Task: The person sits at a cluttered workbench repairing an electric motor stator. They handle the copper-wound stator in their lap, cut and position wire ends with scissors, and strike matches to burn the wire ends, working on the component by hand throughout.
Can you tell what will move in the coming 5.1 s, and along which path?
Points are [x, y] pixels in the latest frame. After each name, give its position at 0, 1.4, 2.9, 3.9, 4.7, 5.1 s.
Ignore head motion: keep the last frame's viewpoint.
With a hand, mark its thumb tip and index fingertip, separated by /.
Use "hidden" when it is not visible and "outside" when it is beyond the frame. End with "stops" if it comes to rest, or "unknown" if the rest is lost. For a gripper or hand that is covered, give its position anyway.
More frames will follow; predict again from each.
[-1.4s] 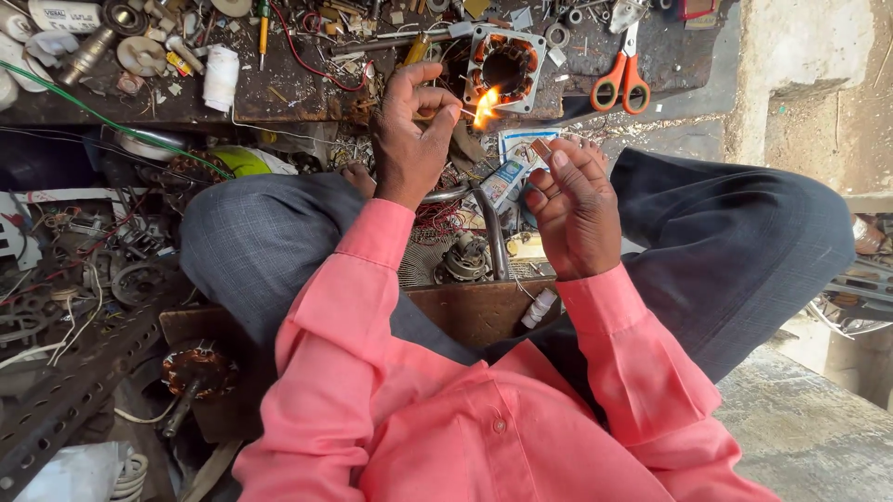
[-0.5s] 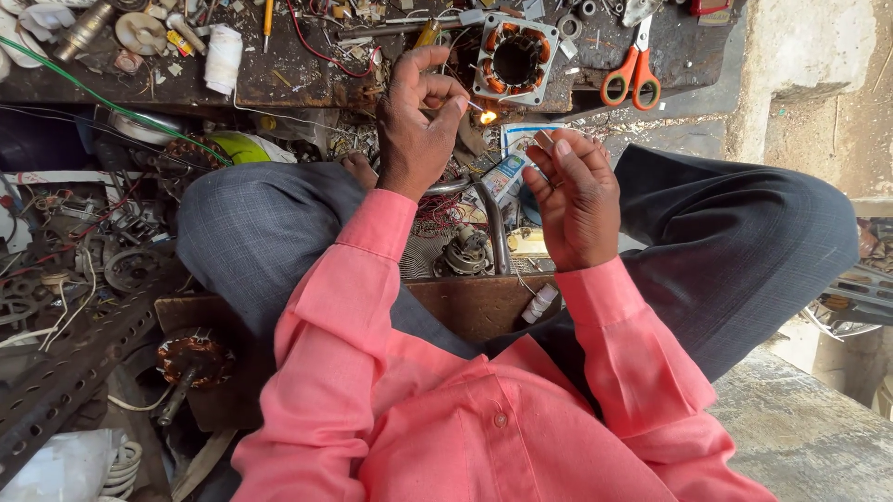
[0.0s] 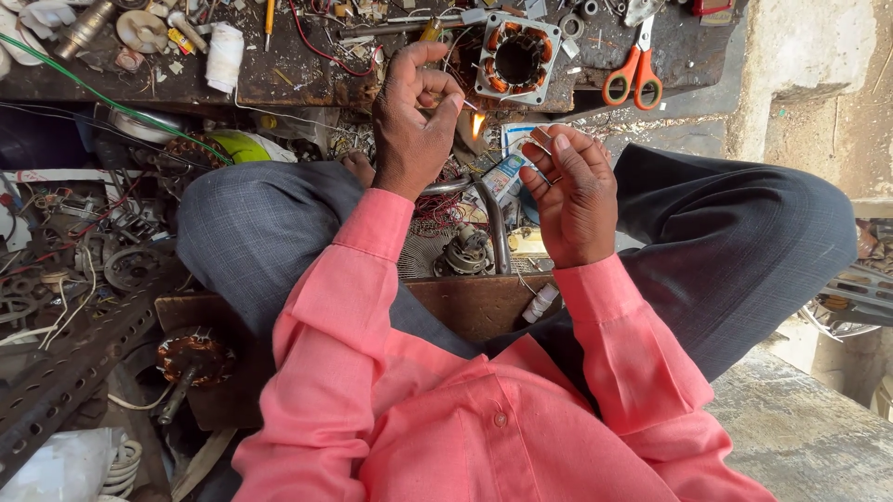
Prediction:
wooden matchstick: [470, 107] [476, 107] [540, 11] stops
left hand: [456, 96]/[440, 48] [463, 100]/[452, 53] [525, 0]/outside outside outside [532, 3]/outside

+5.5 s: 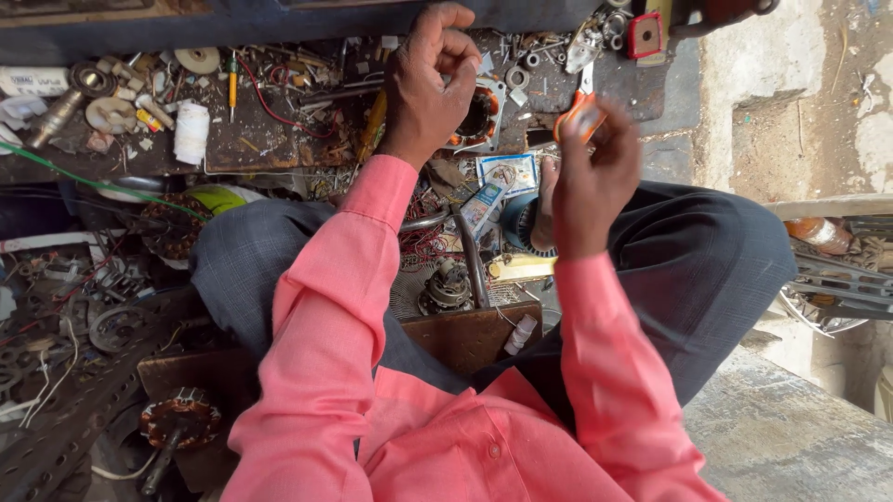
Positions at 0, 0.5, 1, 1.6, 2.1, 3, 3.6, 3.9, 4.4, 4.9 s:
wooden matchstick: [483, 68] [486, 67] [481, 61] [487, 61] [424, 42] [450, 144] [469, 132] [475, 133] stops
orange matchbox: [586, 120] [562, 64] stops
square copper-wound motor stator: [473, 114] [473, 114] [473, 114] [473, 114] [465, 112] [437, 92] stops
left hand: [473, 59]/[467, 16] [478, 59]/[473, 17] [465, 51]/[459, 7] [475, 50]/[467, 6] [404, 37]/outside [431, 137]/[412, 119] [459, 136]/[436, 126] [461, 136]/[439, 123] [464, 136]/[441, 119] [468, 139]/[449, 122]
right hand: [565, 126]/[587, 107] [578, 74]/[548, 45] [621, 75]/[561, 44] [540, 98]/[551, 30] [480, 111]/[485, 68] [512, 88]/[506, 89] [533, 76]/[493, 99] [533, 80]/[485, 98] [537, 79]/[492, 95] [538, 78]/[492, 94]

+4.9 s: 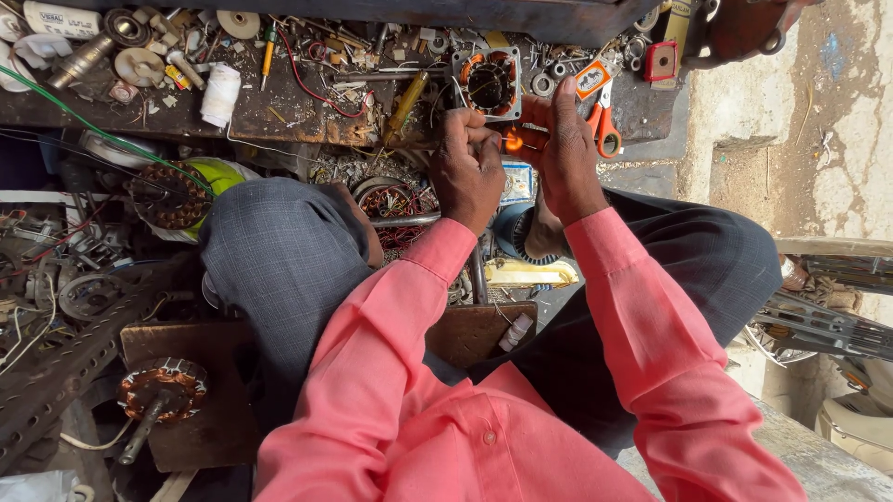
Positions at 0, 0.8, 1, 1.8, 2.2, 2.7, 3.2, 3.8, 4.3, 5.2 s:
wooden matchstick: [505, 138] [508, 132] [508, 134] [506, 134] [507, 131] [507, 135] [505, 139] [429, 89] [464, 113] [509, 115]
left hand: [495, 138]/[480, 119] [493, 131]/[475, 116] [493, 133]/[475, 117] [496, 136]/[478, 121] [493, 132]/[474, 118] [495, 135]/[476, 119] [492, 138]/[476, 121] [417, 91]/[387, 82] [452, 109]/[430, 94] [494, 111]/[475, 97]
right hand: [574, 86]/[520, 100] [574, 86]/[522, 99] [574, 85]/[520, 100] [575, 85]/[520, 99] [575, 84]/[517, 99] [574, 82]/[518, 97] [575, 81]/[519, 97] [572, 82]/[518, 97] [573, 80]/[519, 96] [551, 100]/[545, 108]

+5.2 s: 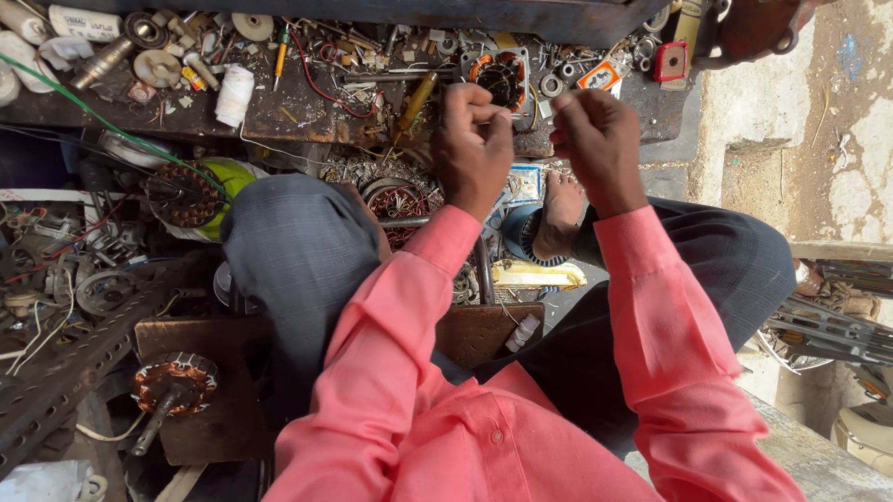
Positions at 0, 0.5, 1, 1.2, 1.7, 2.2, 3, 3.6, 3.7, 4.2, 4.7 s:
wooden matchstick: [518, 116] [534, 109] [534, 107] [529, 107] [530, 106] [412, 89] [428, 74] hidden hidden hidden hidden
square copper-wound motor stator: [497, 82] [497, 82] [497, 82] [497, 82] [497, 82] [497, 82] [497, 82] [497, 82] [497, 82] [497, 82] [519, 82]
left hand: [503, 111]/[483, 98] [524, 108]/[505, 94] [525, 108]/[504, 92] [521, 109]/[502, 92] [523, 108]/[504, 92] [401, 89]/[370, 76] [417, 77]/[389, 67] [320, 172]/[329, 205] [277, 84]/[266, 87] [291, 101]/[267, 76] [533, 105]/[534, 87]
right hand: [560, 100]/[554, 108] [608, 73]/[580, 91] [597, 73]/[560, 84] [601, 72]/[561, 81] [608, 66]/[562, 78] [611, 59]/[561, 74] [612, 61]/[562, 77] [619, 58]/[571, 74] [622, 59]/[573, 73] [622, 53]/[586, 62] [548, 112]/[560, 92]

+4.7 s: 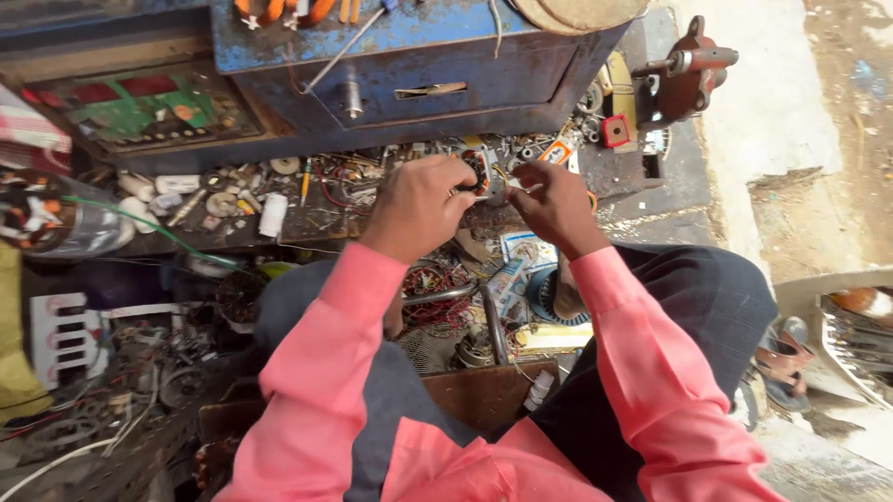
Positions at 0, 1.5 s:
square copper-wound motor stator: [469, 174] [486, 166]
left hand: [472, 192]/[471, 179] [507, 189]/[509, 183]

